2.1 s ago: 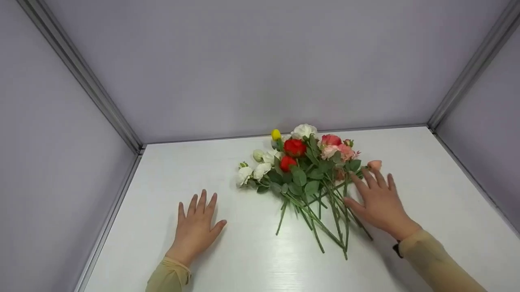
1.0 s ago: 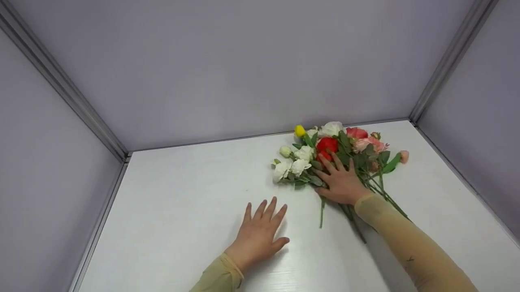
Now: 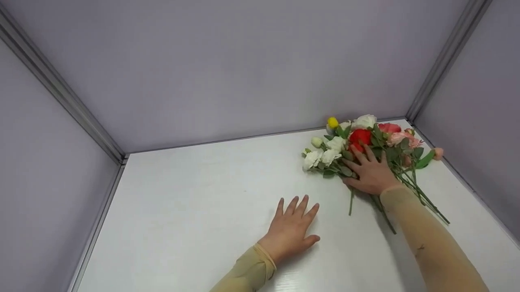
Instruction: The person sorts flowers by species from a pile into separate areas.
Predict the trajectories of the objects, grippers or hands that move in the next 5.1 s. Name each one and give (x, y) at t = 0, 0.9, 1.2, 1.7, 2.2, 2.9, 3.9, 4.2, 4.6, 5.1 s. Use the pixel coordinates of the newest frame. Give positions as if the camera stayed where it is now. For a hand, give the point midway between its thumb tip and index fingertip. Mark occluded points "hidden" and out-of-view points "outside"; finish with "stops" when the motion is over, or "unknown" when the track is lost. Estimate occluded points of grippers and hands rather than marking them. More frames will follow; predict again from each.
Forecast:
single white rose: hidden hidden hidden hidden hidden (389, 149) (267, 161) (261, 162) (264, 164) (267, 164)
right hand: (342, 168) (424, 195) (423, 196) (429, 191) (425, 191) (430, 184) (285, 210) (276, 219) (278, 223) (275, 224)

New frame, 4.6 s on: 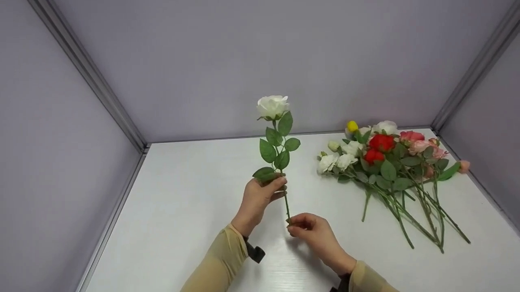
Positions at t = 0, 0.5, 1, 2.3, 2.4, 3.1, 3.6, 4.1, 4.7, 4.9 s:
single white rose: (279, 161) (281, 162) (222, 161) (164, 172) (162, 178) stops
left hand: (285, 176) (286, 183) (224, 176) (170, 174) (188, 172) (331, 241) unknown
right hand: (288, 222) (285, 223) (284, 214) (288, 219) (300, 213) (430, 205) (434, 212) (435, 207) (419, 193) (421, 193)

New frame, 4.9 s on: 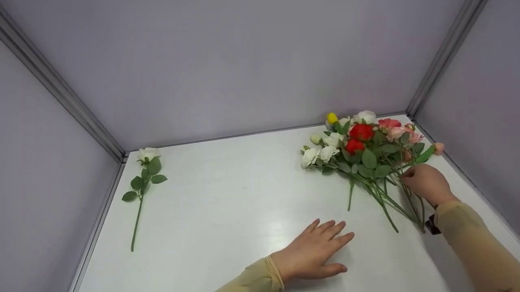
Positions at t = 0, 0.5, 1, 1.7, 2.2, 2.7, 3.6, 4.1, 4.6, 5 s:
single white rose: (388, 150) (398, 146) (320, 151) (264, 168) (261, 168) (265, 162) (196, 163) (146, 182) (148, 186) (152, 184)
right hand: (400, 178) (410, 170) (336, 191) (281, 211) (278, 218) (277, 223) (278, 215) (246, 222) (260, 223) (284, 206)

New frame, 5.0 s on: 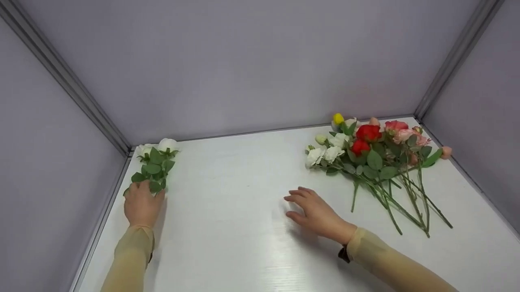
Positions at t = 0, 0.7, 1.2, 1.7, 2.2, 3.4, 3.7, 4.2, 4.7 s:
white multi-bloom flower stem: (352, 174) (352, 174) (352, 174) (350, 174) (343, 158) (267, 157) (266, 158) (270, 159) (228, 171)
left hand: (161, 185) (282, 202) (343, 240) (365, 251) (331, 203) (275, 177) (276, 180) (277, 182) (233, 182)
right hand: (287, 204) (384, 183) (397, 205) (399, 209) (373, 200) (282, 219) (281, 220) (280, 220) (294, 204)

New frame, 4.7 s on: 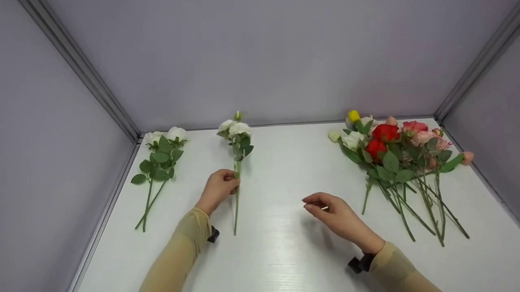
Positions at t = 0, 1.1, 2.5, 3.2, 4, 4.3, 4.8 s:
red rose with many leaves: (397, 169) (397, 169) (411, 167) (346, 147) (308, 161) stops
left hand: (242, 176) (269, 174) (357, 252) (326, 208) (307, 219) (306, 220) (302, 218)
right hand: (304, 203) (366, 184) (406, 184) (341, 169) (304, 182) (304, 186) (302, 187)

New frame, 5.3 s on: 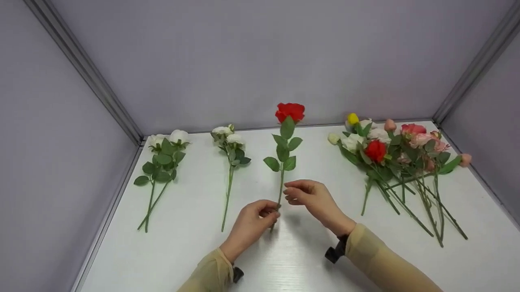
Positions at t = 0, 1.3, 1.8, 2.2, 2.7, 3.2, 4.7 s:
red rose with many leaves: (284, 162) (160, 168) stops
red rose with curved stem: (408, 174) (408, 174) (408, 174) (408, 174) (408, 174) (408, 174) (320, 160)
left hand: (279, 208) (158, 200) (160, 198) (209, 183) (325, 233) (369, 262) (315, 176)
right hand: (286, 187) (231, 218) unknown

